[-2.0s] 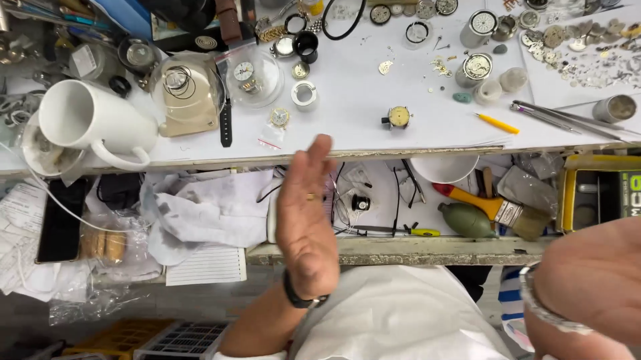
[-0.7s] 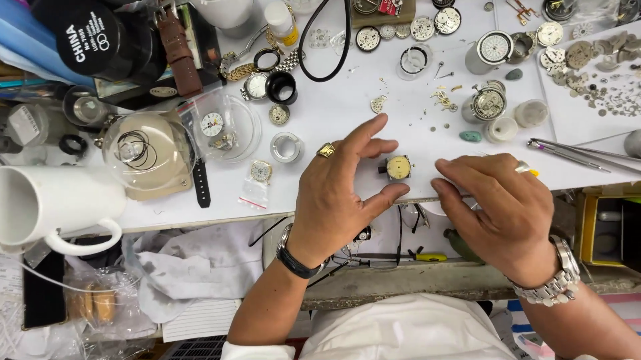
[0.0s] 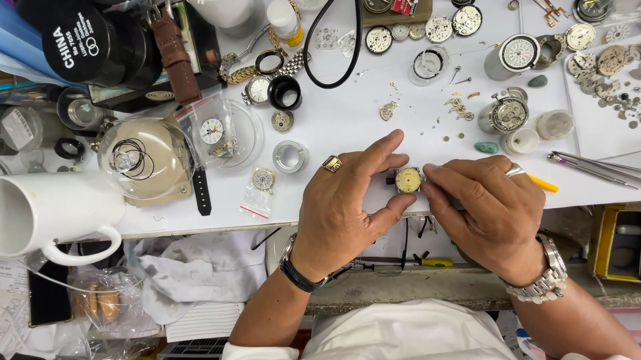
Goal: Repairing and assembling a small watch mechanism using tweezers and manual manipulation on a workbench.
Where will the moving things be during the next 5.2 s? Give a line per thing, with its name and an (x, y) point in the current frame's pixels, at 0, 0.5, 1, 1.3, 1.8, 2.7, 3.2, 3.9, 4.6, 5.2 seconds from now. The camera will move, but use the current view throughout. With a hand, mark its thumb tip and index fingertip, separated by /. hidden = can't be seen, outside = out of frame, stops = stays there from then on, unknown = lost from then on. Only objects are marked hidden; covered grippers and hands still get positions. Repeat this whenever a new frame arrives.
thin-framed eyeglasses: (381, 264) (381, 264) (381, 264) (381, 264) (381, 264) (381, 264) (381, 264) (374, 267) (375, 255) (328, 256)
left hand: (410, 192)/(395, 140) (411, 196)/(396, 143) (414, 198)/(403, 146) (414, 197)/(405, 146) (412, 198)/(404, 148) (410, 202)/(405, 146) (411, 200)/(406, 150) (320, 289)/(312, 275) (304, 317)/(295, 303) (288, 297)/(283, 298)
right hand: (427, 179)/(431, 171) (428, 180)/(432, 173) (429, 183)/(432, 180) (431, 183)/(434, 178) (429, 182)/(432, 179) (431, 182)/(435, 179) (432, 183)/(435, 177) (407, 284)/(401, 271) (419, 263)/(415, 256) (427, 301)/(419, 289)

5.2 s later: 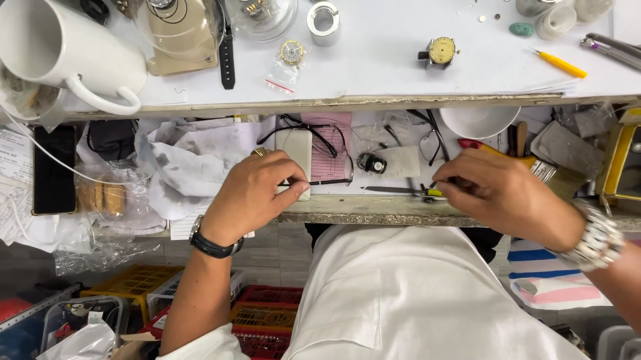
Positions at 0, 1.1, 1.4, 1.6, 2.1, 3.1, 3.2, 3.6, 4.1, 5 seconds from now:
watch movement with gold dial: (442, 50) (442, 50) (442, 50) (442, 50) (442, 50) (441, 47) (452, 43) (478, 25) (481, 23) outside
metal movement holder: (437, 56) (437, 56) (437, 56) (437, 56) (437, 56) (431, 56) (434, 55) (405, 26) (389, 12) (382, 4)
thin-framed eyeglasses: (344, 160) (355, 153) stops
left hand: (303, 183)/(298, 186) (340, 245)/(357, 229) unknown

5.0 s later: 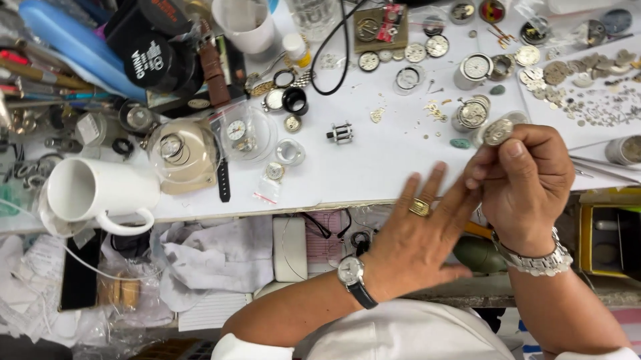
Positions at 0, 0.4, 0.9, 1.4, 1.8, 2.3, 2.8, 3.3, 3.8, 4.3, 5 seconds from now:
watch movement with gold dial: (498, 132) (462, 144) (419, 152) (409, 155) (392, 177) (392, 176) (396, 174) (397, 182) (398, 186) (389, 185) (391, 185)
left hand: (468, 274)/(474, 188) (433, 287)/(438, 254) (390, 254)/(395, 208) (393, 256)/(394, 215) (380, 232)/(354, 208) (396, 187)/(380, 168) (396, 180)/(384, 171) (396, 189)/(379, 177) (397, 187)/(377, 182) (392, 194)/(375, 187) (392, 196)/(375, 191)
right hand: (512, 144)/(506, 147) (478, 150)/(479, 151) (437, 155)/(433, 159) (425, 162)/(425, 162) (413, 179)/(407, 171) (422, 182)/(419, 173) (420, 180)/(421, 170) (414, 183)/(415, 181) (417, 185)/(418, 188) (426, 174)/(419, 148) (416, 180)/(410, 153)

